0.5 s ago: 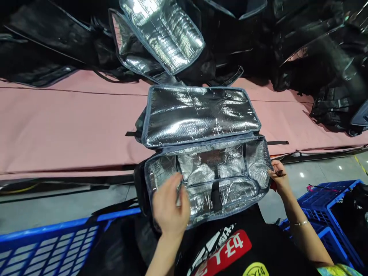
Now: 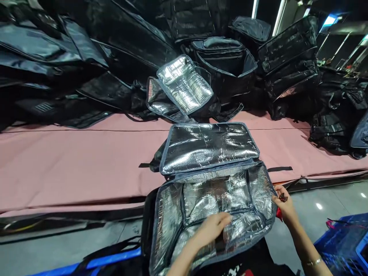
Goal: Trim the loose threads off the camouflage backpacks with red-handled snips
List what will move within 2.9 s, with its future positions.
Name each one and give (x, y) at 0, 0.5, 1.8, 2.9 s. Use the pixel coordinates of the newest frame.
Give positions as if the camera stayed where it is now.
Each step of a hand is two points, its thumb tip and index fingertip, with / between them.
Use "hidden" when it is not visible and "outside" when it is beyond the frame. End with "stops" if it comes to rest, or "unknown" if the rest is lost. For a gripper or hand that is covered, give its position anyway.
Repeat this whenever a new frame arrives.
camouflage backpack with foil and gray lining: (210, 188) (215, 190) (206, 195) (208, 196)
red-handled snips: (281, 199) (278, 199) (246, 194) (233, 172)
right hand: (272, 196)/(274, 192) (270, 197)/(272, 192) (242, 196)/(243, 195) (236, 175)/(232, 180)

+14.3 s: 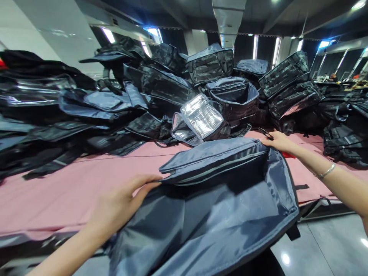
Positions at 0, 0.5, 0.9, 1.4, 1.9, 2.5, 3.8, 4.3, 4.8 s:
camouflage backpack with foil and gray lining: (210, 207) (214, 209) (212, 208) (216, 207) (234, 217) (231, 219) stops
red-handled snips: (268, 136) (268, 137) (266, 137) (265, 137) (224, 176) (200, 208) (204, 209) (198, 208) (197, 208)
left hand: (157, 182)/(160, 178) (163, 177)/(163, 183) (166, 188)/(167, 179) (171, 183)/(175, 180) (185, 196)/(189, 187) (181, 201)/(186, 189) (180, 202)/(184, 193) stops
right hand: (262, 141)/(267, 145) (261, 142)/(265, 147) (260, 141)/(264, 146) (258, 140)/(262, 144) (223, 178)/(221, 178) (195, 216)/(206, 213) (195, 212)/(205, 216) (195, 215)/(205, 212) (192, 216)/(203, 212)

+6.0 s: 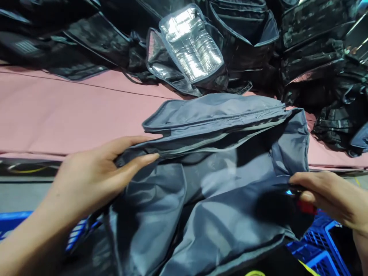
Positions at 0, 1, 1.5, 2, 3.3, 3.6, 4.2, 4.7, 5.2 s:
camouflage backpack with foil and gray lining: hidden (251, 164) (236, 156) (239, 151) (246, 153) stops
red-handled snips: hidden (328, 163) (262, 131) (258, 129) (263, 128) (262, 127) (251, 131) (249, 129) (279, 131)

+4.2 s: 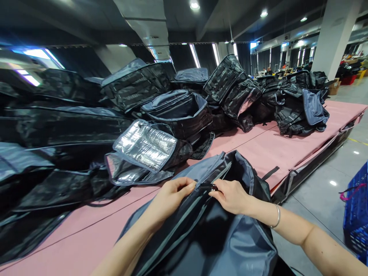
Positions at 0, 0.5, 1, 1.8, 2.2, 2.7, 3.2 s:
red-handled snips: (213, 187) (209, 188) (227, 177) (227, 183) (229, 182) (227, 184) (220, 196)
left hand: (200, 185)/(196, 192) (200, 184)/(196, 192) (197, 201)/(201, 194) (200, 210)/(207, 201) (208, 191)/(207, 187) (210, 190)/(210, 193) (204, 192)/(202, 198)
right hand: (209, 193)/(215, 193) (207, 194)/(213, 194) (222, 181)/(227, 185) (221, 189)/(227, 190) (223, 187)/(229, 192) (225, 189)/(231, 190) (215, 201)/(226, 202)

